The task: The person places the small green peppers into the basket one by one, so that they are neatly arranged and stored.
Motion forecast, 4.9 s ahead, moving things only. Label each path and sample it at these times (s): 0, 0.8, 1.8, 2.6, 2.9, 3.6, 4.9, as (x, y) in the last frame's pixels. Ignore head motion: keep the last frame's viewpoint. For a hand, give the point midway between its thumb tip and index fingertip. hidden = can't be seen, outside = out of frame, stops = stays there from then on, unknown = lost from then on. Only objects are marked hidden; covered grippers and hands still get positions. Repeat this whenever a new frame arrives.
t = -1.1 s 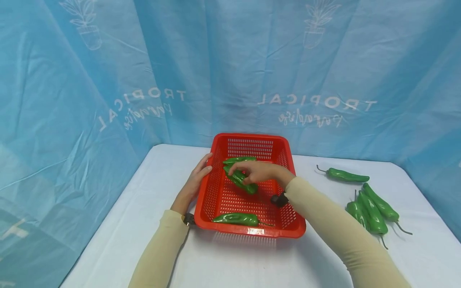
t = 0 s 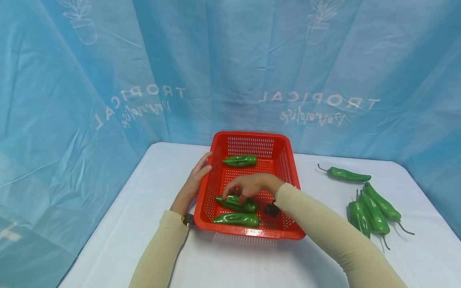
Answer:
green pepper: (359, 218) (359, 218) (359, 218) (359, 218) (359, 218) (367, 229) (334, 206)
right hand: (231, 203) (232, 207) (235, 195) (319, 166) (344, 196) (354, 222) (327, 206)

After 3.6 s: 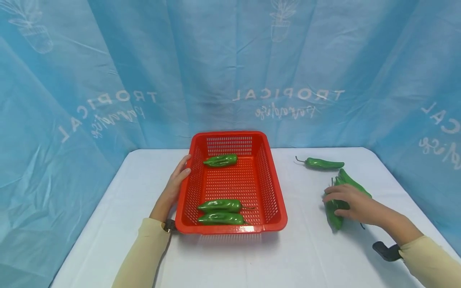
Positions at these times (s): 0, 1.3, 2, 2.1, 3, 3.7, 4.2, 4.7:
green pepper: (333, 211) (305, 194) (314, 204) (314, 202) (312, 182) (290, 163) (262, 159) (238, 163)
right hand: (331, 208) (305, 196) (308, 204) (308, 204) (310, 183) (288, 165) (262, 160) (235, 165)

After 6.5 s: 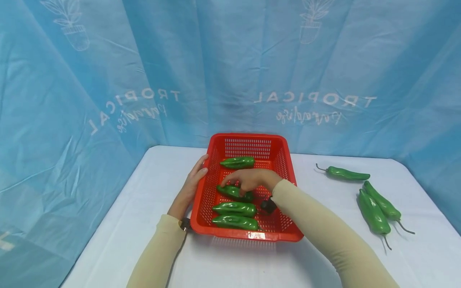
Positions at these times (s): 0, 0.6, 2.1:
right hand: (231, 193) (233, 196) (264, 170)

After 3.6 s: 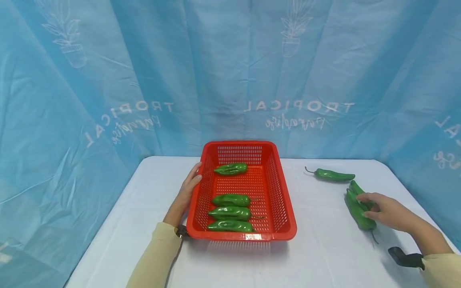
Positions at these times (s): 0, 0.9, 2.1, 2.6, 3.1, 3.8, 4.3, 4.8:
green pepper: (360, 210) (351, 215) (352, 210) (345, 197) (337, 185) (319, 172) (298, 164) (278, 163)
right hand: (361, 207) (351, 212) (346, 208) (342, 196) (334, 186) (315, 172) (294, 164) (275, 164)

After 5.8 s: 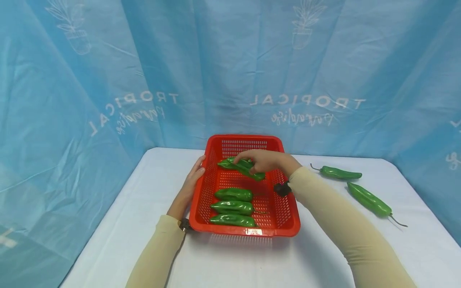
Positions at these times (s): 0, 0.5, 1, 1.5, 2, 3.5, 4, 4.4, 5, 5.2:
green pepper: (246, 168) (238, 175) (236, 178) (236, 182) stops
right hand: (244, 169) (235, 175) (233, 179) (233, 183) (233, 185) (231, 183) (251, 164) (284, 155) (334, 167) (349, 172)

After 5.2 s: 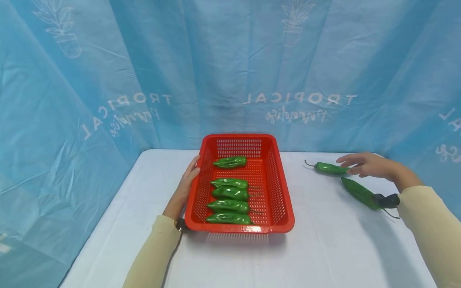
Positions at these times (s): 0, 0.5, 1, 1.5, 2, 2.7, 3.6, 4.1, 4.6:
green pepper: (361, 193) (361, 193) (363, 195) (362, 194) (362, 180) (337, 160) (294, 155) (281, 156) (267, 159)
right hand: (341, 168) (362, 187) (359, 192) (358, 192) (357, 178) (334, 161) (292, 156) (280, 157) (265, 159)

